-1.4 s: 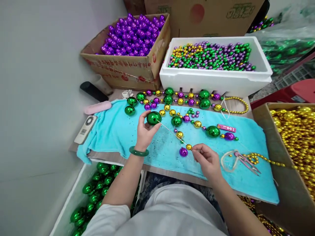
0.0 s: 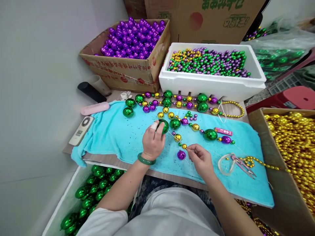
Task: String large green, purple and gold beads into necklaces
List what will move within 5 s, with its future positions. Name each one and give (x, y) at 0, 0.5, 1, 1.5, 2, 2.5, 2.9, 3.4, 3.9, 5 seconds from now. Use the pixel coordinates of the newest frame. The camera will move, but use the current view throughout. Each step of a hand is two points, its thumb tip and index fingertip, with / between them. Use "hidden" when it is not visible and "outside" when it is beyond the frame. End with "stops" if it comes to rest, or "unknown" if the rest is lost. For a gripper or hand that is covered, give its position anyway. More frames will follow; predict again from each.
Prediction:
long beading needle: (176, 139) (177, 136) (177, 136) (182, 131) (189, 128) (184, 126) (180, 128) (179, 128) (179, 131) (216, 126)
small gold bead: (185, 146) (186, 144) (187, 143) (192, 145) (194, 144) (195, 144) (192, 143) (192, 143) (190, 143) hidden
large green bead: (163, 127) (161, 125) (162, 125) (189, 134) (196, 136) (194, 131) (186, 132) (185, 133) (184, 134) (199, 153)
small light purple bead: hidden hidden hidden hidden hidden (175, 110) (165, 111) (164, 113) (173, 123) (206, 152)
left hand: (163, 133)/(164, 123) (164, 133)/(152, 117) (164, 128)/(164, 119) (176, 117)/(178, 116) (196, 117)/(197, 119) (173, 110)/(177, 107) (164, 111)/(168, 108) (163, 112)/(167, 109) (173, 122)/(175, 119) (192, 156)/(194, 140)
right hand: (187, 149)/(187, 152) (188, 147)/(188, 148) (189, 146)/(188, 147) (193, 145)/(193, 147) (201, 147)/(201, 149) (200, 145)/(199, 147) (195, 145)/(195, 147) (194, 145)/(194, 148) (192, 145)/(192, 145) (217, 143)/(215, 141)

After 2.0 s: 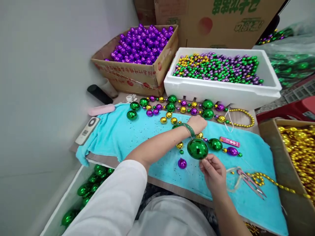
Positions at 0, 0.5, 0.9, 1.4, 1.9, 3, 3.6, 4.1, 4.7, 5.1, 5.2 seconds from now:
long beading needle: (192, 136) (187, 134) (182, 135) (181, 135) (181, 139) (221, 139) (227, 139) (209, 135) (285, 143) (286, 151) (294, 151)
partly strung bead necklace: (201, 138) (201, 138) (201, 138) (201, 138) (201, 138) (188, 131) (185, 138) (183, 138) (184, 136) stops
small gold bead: (196, 153) (198, 152) (195, 151) (195, 152) (192, 151) hidden (150, 140) stops
large green bead: (197, 149) (197, 143) (187, 145) (185, 145) (184, 147) (200, 167) (178, 154) (178, 154) hidden hidden hidden
small light purple bead: hidden (178, 117) (167, 118) (167, 120) (175, 132) (207, 169) (186, 160) (186, 160) (171, 150) (166, 146) (165, 145)
left hand: (201, 125)/(202, 126) (176, 117)/(180, 114) (166, 118)/(170, 115) (166, 119)/(170, 116) (175, 130)/(177, 127) (194, 166)/(197, 149) (160, 141)/(166, 138) (174, 161)/(175, 147) (178, 155)/(183, 155) (164, 149)/(166, 142) (165, 149)/(166, 142)
right hand: (204, 159)/(203, 161) (202, 156)/(201, 158) (197, 156)/(197, 158) (196, 155)/(196, 158) (194, 156)/(194, 155) (221, 158)/(219, 155) (225, 153)/(224, 153) (211, 160)/(209, 160) (263, 176)/(260, 174) (267, 167)/(271, 167) (272, 167)/(276, 167)

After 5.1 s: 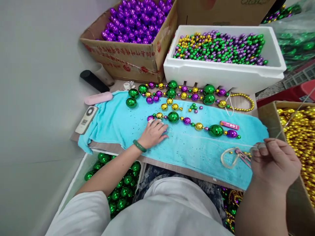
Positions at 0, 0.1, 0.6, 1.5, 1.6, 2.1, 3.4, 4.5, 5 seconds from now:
long beading needle: (285, 125) (293, 124) (286, 125) (232, 110) (227, 110) (193, 123) (190, 126) (203, 121) (209, 118)
partly strung bead necklace: (185, 121) (184, 119) (183, 119) (189, 114) stops
medium gold bead: (164, 107) (164, 107) (164, 107) (164, 107) (164, 107) (170, 102) (182, 112) (209, 129) (215, 129)
left hand: (166, 134)/(167, 127) (166, 134)/(167, 128) (166, 136)/(166, 123) (154, 97)/(155, 97) (163, 101)/(161, 100) (168, 97)/(172, 100) (181, 111)/(183, 107) (194, 124)/(196, 118) (195, 103)/(194, 103)
right hand: (266, 141)/(269, 141) (270, 141)/(274, 141) (270, 141)/(273, 140) (234, 132)/(231, 130) (231, 132)/(228, 130) (206, 139)/(202, 139) (201, 137)/(199, 139) (212, 134)/(211, 138) (217, 136)/(216, 138)

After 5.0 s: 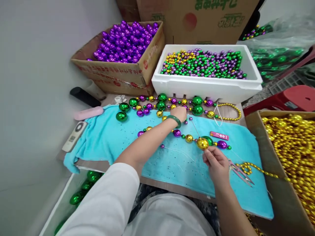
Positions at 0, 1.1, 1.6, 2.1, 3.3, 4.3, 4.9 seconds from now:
long beading needle: (197, 131) (177, 133) (179, 130) (175, 135) (172, 139) (177, 138) (183, 130)
medium gold bead: (203, 143) (185, 143) (187, 142) (184, 144) (179, 148) (182, 145) (193, 144)
small green bead: hidden (164, 119) hidden hidden (173, 140) (177, 137) (189, 139)
medium purple bead: (140, 113) (140, 113) (139, 111) (141, 117) (160, 128) (171, 131) (185, 133)
left hand: (185, 115)/(184, 114) (161, 119)/(165, 117) (143, 111)/(143, 109) (146, 121)/(146, 113) (158, 127)/(160, 124) (172, 132)/(173, 126) (170, 121)/(172, 121)
right hand: (205, 150)/(205, 151) (190, 150)/(189, 152) (190, 148)/(190, 151) (188, 149)/(187, 152) (184, 154)/(183, 156) (185, 149)/(187, 152) (196, 149)/(195, 149)

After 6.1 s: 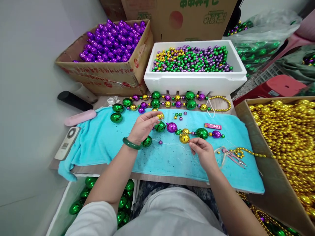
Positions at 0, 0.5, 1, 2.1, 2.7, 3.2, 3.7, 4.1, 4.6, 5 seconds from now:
long beading needle: (174, 129) (174, 127) (185, 136) (250, 139) (243, 118) (227, 123) (216, 126) (208, 129) (171, 138) (171, 139)
medium gold bead: (184, 138) (181, 148) (184, 168) (132, 144) stops
small green bead: (178, 132) hidden hidden (139, 145) stops
medium purple bead: (172, 127) (177, 140) (188, 163) (171, 143) (173, 145) (158, 145) (145, 144) stops
small gold bead: (160, 117) (176, 135) (186, 160) (154, 145) stops
large green bead: (116, 117) (116, 117) (116, 117) (116, 117) (116, 117) (116, 117) (114, 114) (115, 116) (147, 122) (147, 123)
left hand: (161, 118)/(161, 113) (175, 121)/(175, 121) (184, 119)/(188, 119) (148, 141)/(152, 139) (170, 154)/(173, 142) (160, 142)/(162, 143) (121, 114)/(118, 112) (124, 119)/(116, 113) (139, 119)/(149, 120) (140, 122)/(148, 122)
right hand: (189, 142)/(190, 142) (188, 146)/(187, 143) (186, 146)/(185, 145) (246, 144)/(247, 145) (232, 144)/(233, 144) unknown

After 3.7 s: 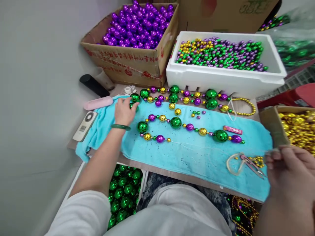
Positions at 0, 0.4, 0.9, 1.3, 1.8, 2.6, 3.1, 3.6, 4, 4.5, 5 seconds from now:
long beading needle: (250, 132) (238, 133) (193, 136) (193, 138) (196, 139) (204, 140) (229, 122) (235, 122) (233, 122) (216, 125) (206, 131)
large green bead: (132, 104) (133, 106) (167, 117) (168, 118) (168, 120) (209, 146) (235, 140) (240, 139) (238, 140) (225, 141) (215, 143)
small light purple bead: (198, 117) (198, 117) (198, 117) (198, 117) (198, 117) (198, 117) (198, 117) (198, 117) (201, 116) (206, 113) (198, 116)
left hand: (141, 105)/(138, 102) (143, 111)/(136, 103) (163, 113)/(172, 115) (165, 116)/(172, 117) (168, 120)/(171, 118) (217, 161)/(208, 134) (198, 140)/(199, 136) (202, 131)/(204, 127) (201, 119)/(201, 119) (208, 114)/(208, 111) (200, 118)/(197, 112)
right hand: (278, 148)/(285, 151) (238, 148)/(235, 145) (209, 154)/(203, 154) (212, 155)/(207, 155) (217, 155)/(211, 156) (215, 153)/(215, 156) (237, 148)/(237, 150) (245, 147)/(244, 150) (244, 148)/(243, 150) (237, 149)/(233, 151) (227, 151)/(225, 154)

